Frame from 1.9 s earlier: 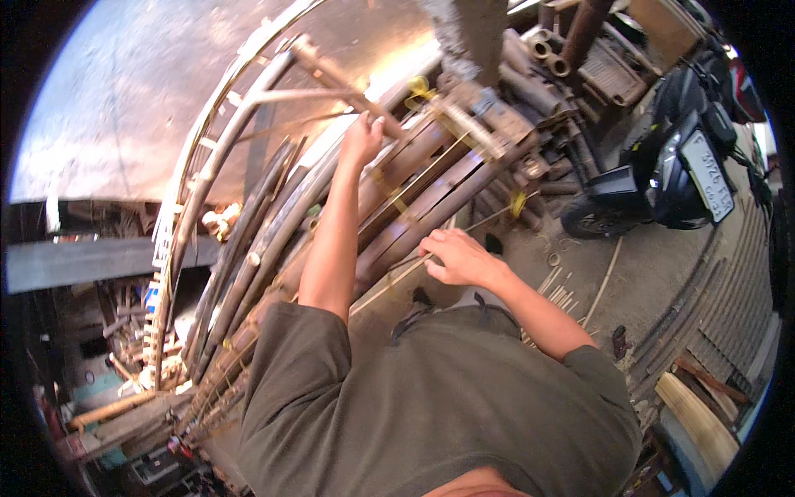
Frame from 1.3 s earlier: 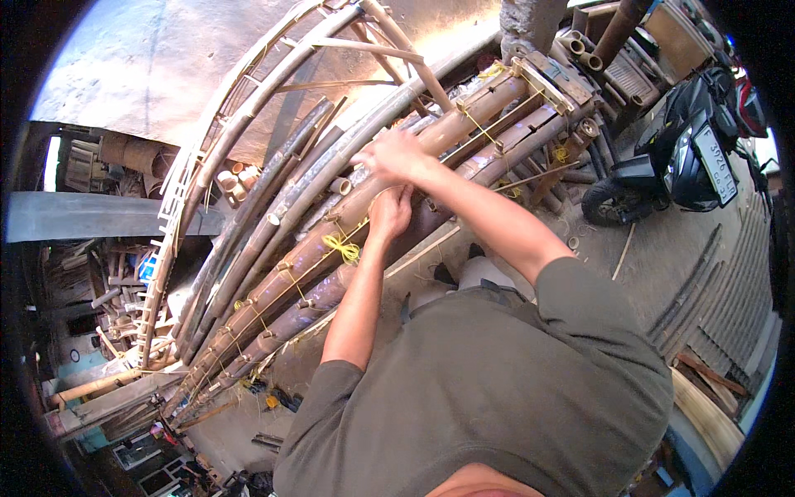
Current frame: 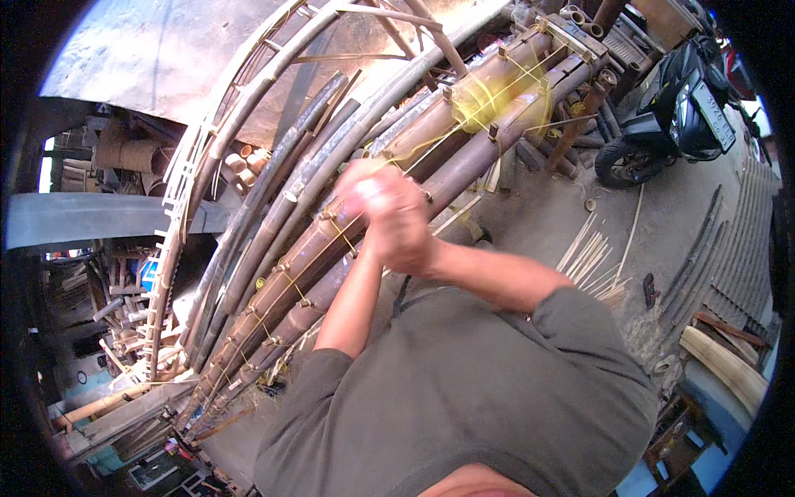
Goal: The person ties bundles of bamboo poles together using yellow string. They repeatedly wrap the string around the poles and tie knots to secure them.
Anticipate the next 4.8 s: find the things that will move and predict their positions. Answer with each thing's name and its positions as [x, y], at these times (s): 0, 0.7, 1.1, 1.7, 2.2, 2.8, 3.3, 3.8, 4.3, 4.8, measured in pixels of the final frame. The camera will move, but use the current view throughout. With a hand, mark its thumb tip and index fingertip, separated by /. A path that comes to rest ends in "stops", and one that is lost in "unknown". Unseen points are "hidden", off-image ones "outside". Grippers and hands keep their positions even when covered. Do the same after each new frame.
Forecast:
yellow string with bundled ends: [296, 283] [296, 283] [296, 283] [296, 283] [296, 283] [299, 284] [301, 284] [261, 255] [293, 309] [294, 317]
yellow string with bundled ends: [484, 109] [391, 160] [412, 193] [405, 174] stops
left hand: [408, 184]/[398, 180] [402, 176]/[403, 176] [388, 162]/[394, 166] [333, 200]/[330, 201] [346, 228]/[349, 225] [317, 183]/[316, 181] [306, 278]/[305, 273] [297, 275]/[301, 270] [269, 221]/[275, 219] [293, 326]/[293, 318]
right hand: [373, 189]/[362, 199] [355, 139]/[374, 135] [426, 248]/[439, 249] [378, 267]/[372, 273] [307, 198]/[324, 201] [360, 299]/[365, 293] [291, 289]/[285, 293] [255, 267]/[276, 269] [303, 330]/[307, 327] [313, 323]/[313, 322]

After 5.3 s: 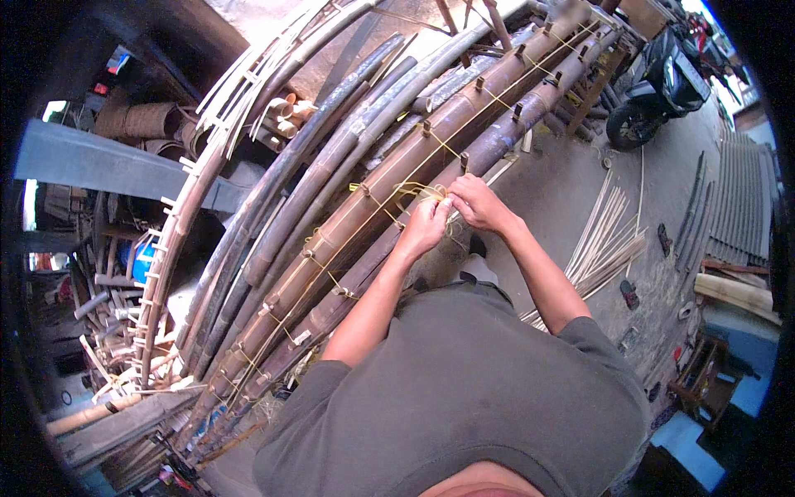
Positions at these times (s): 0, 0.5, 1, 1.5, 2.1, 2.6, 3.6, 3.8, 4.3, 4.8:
yellow string with bundled ends: [432, 194] [430, 229] [421, 229] [418, 237] [479, 254] [526, 274] [530, 288] [536, 281] [534, 289] [531, 303]
left hand: [449, 202]/[445, 213] [410, 274]/[406, 289] [359, 313]/[354, 329] [419, 275]/[427, 280] [468, 261]/[476, 264] [510, 304]/[497, 287] [537, 328]/[536, 328] [537, 311]/[533, 303] [546, 300]/[542, 299] [530, 307]/[529, 308]
right hand: [452, 200]/[452, 197] [450, 192]/[456, 190] [451, 188]/[455, 185] [436, 274]/[436, 269] [508, 308]/[510, 306] [554, 289]/[552, 292] [537, 291]/[541, 287] [547, 286]/[545, 276] [549, 296]/[547, 293] [538, 297]/[537, 301]

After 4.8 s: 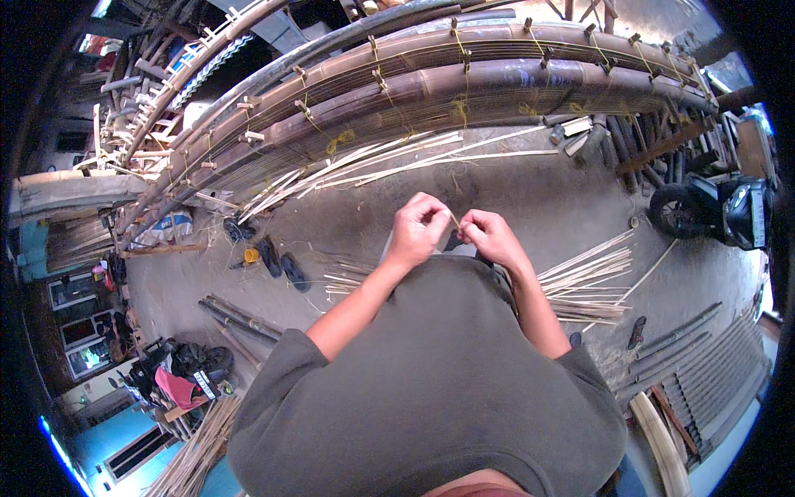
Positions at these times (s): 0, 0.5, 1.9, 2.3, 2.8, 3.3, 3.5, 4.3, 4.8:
yellow string with bundled ends: [455, 219] [448, 183] [468, 95] [474, 105] [528, 115] [475, 98] [463, 125] [458, 169] [465, 146]
left hand: [447, 213]/[447, 216] [441, 196]/[439, 198] [466, 108]/[469, 112] [464, 96]/[468, 95] [420, 122]/[418, 125] [289, 85]/[304, 72] [274, 132]/[278, 128] [419, 149]/[422, 151] [456, 174]/[451, 166]
right hand: [468, 223]/[464, 227] [457, 182]/[456, 179] [471, 108]/[474, 112] [493, 106]/[497, 102] [596, 131]/[595, 131] [570, 121]/[563, 117] [562, 125]/[547, 115] [555, 151]/[565, 148] [481, 154]/[487, 148]

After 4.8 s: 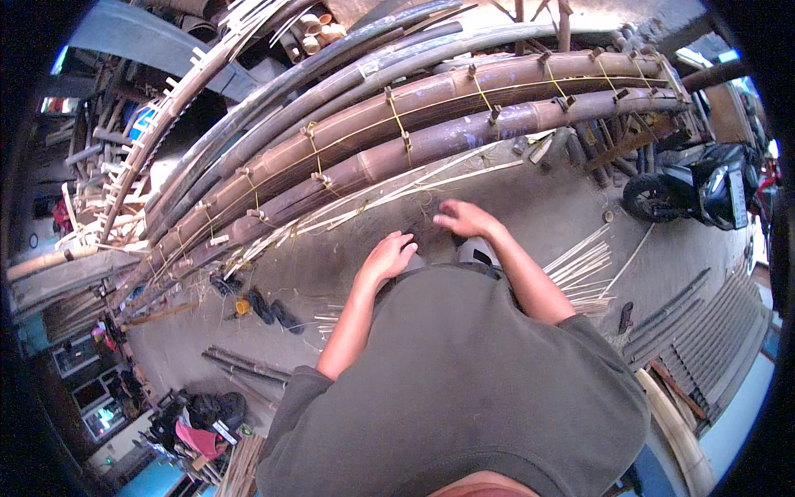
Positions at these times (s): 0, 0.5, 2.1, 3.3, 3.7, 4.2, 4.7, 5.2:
yellow string with bundled ends: [420, 211] [401, 210] [425, 217] [399, 210] [402, 164] [445, 192] [447, 178] [439, 177]
left hand: [414, 247]/[409, 234] [392, 210]/[402, 211] [439, 210]/[436, 186] [386, 205]/[401, 206] [409, 174]/[424, 174] [444, 200]/[447, 205] [441, 184]/[448, 192] [428, 194]/[425, 200]
right hand: [435, 221]/[442, 207] [407, 244]/[403, 251] [486, 233]/[483, 248] [421, 220]/[421, 211] [421, 183]/[413, 192] [491, 156]/[482, 152] [462, 167]/[458, 176] [443, 175]/[423, 196]

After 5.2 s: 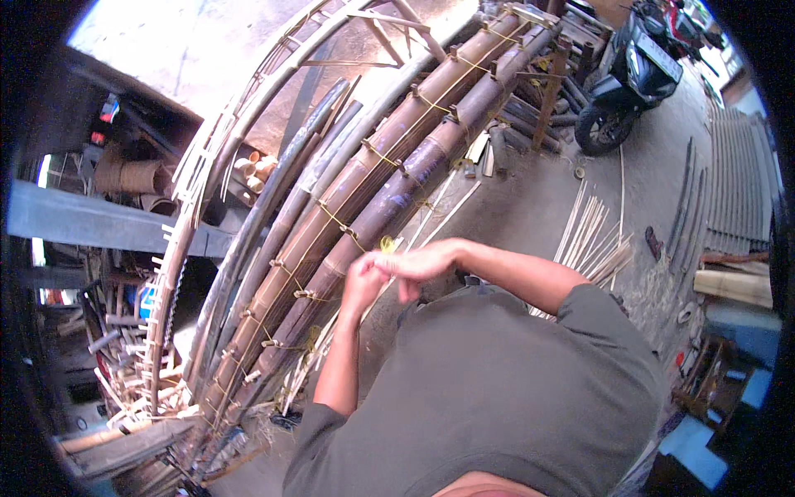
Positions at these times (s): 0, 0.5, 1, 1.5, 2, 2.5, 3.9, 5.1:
yellow string with bundled ends: [386, 246] [417, 279] [398, 273] [367, 256] [311, 283] [257, 263] [295, 276] [295, 276]
yellow string with bundled ends: [292, 278] [292, 278] [292, 278] [292, 278] [292, 278] [292, 278] [239, 318] [250, 339]
yellow string with bundled ends: hidden [256, 328] [256, 328] [256, 328] [256, 328] [256, 328] [256, 328] [213, 340]
left hand: [387, 263]/[389, 270] [397, 280]/[400, 286] [378, 277]/[384, 285] [380, 273]/[381, 275] [297, 282]/[292, 273] [297, 271]/[303, 269] [269, 314]/[275, 310] [255, 354]/[249, 344]
right hand: [381, 243]/[381, 268] [388, 233]/[386, 253] [380, 239]/[376, 263] [368, 259]/[371, 261] [334, 285]/[326, 294] [253, 259]/[270, 262] [229, 300]/[247, 297] [203, 376]/[212, 375]

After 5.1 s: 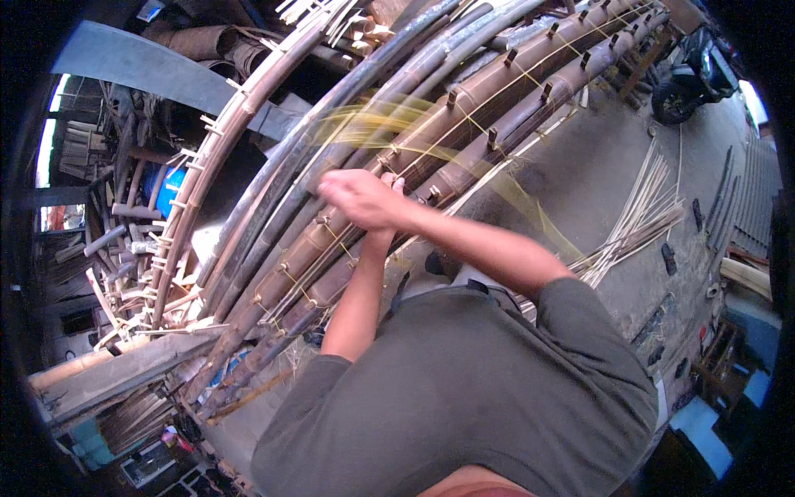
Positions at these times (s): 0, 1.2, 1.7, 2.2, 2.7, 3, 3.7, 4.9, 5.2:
yellow string with bundled ends: [379, 130] [409, 181] [409, 181] [409, 181] [409, 181] [409, 181] [409, 181] hidden hidden
yellow string with bundled ends: [338, 239] [341, 241] [288, 222] [337, 245] [395, 186] stops
yellow string with bundled ends: [298, 286] [298, 286] [298, 286] [296, 286] [294, 286] [260, 264] [329, 243] stops
yellow string with bundled ends: [268, 314] [268, 314] [268, 314] [268, 314] [268, 314] [268, 314] [302, 277] [230, 305] [241, 293]
left hand: [406, 184]/[394, 172] [329, 208]/[327, 205] [345, 232]/[347, 230] [305, 167]/[312, 171] [301, 267]/[301, 261] [310, 269]/[316, 264] [271, 215]/[273, 212] [283, 300]/[290, 294] [279, 306]/[286, 301]
right hand: [340, 184]/[347, 193] [377, 272]/[371, 276] [301, 217]/[319, 219] [409, 261]/[404, 263] [332, 286]/[320, 292] [247, 256]/[263, 251] [311, 338]/[323, 332] [205, 294]/[213, 285] [235, 303]/[249, 306]

